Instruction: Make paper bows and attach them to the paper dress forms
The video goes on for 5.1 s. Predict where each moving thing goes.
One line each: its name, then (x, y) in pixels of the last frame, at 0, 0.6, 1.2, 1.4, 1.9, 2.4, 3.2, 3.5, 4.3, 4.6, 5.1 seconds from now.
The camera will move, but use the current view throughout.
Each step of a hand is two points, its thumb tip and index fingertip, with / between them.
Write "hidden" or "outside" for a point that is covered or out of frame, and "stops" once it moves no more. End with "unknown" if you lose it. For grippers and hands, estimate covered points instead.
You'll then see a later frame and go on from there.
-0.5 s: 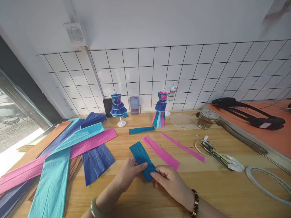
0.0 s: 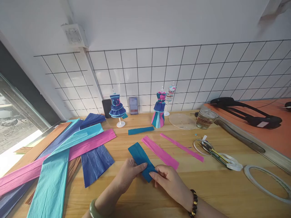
wide teal folded paper strip: (142, 162) (139, 157) (132, 157) (128, 154) (120, 152) stops
wide pink paper strip: (160, 153) (160, 153) (160, 151) (158, 151) (157, 153) (145, 164) (140, 170) (144, 172) stops
left hand: (148, 164)/(150, 168) (143, 157)/(145, 156) (135, 150)/(134, 147) (131, 147)/(128, 143) (114, 143)/(101, 136) (148, 160)/(154, 165) (142, 158)/(147, 158) (145, 159)/(150, 161) (140, 154)/(145, 154) (140, 155)/(146, 154) (144, 159)/(149, 158)
right hand: (150, 172)/(154, 182) (156, 168)/(152, 163) (171, 159)/(164, 148) (170, 159)/(163, 148) (167, 157)/(164, 147) (155, 181)/(147, 171) (154, 180)/(143, 167) (152, 182)/(139, 177) (149, 190)/(141, 187) (149, 187)/(141, 189) (153, 186)/(145, 189)

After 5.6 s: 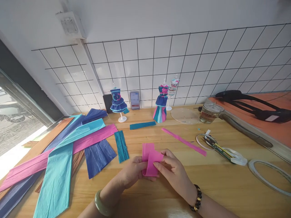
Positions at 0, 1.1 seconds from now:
left hand: (155, 165)/(161, 165) (159, 172)/(162, 170)

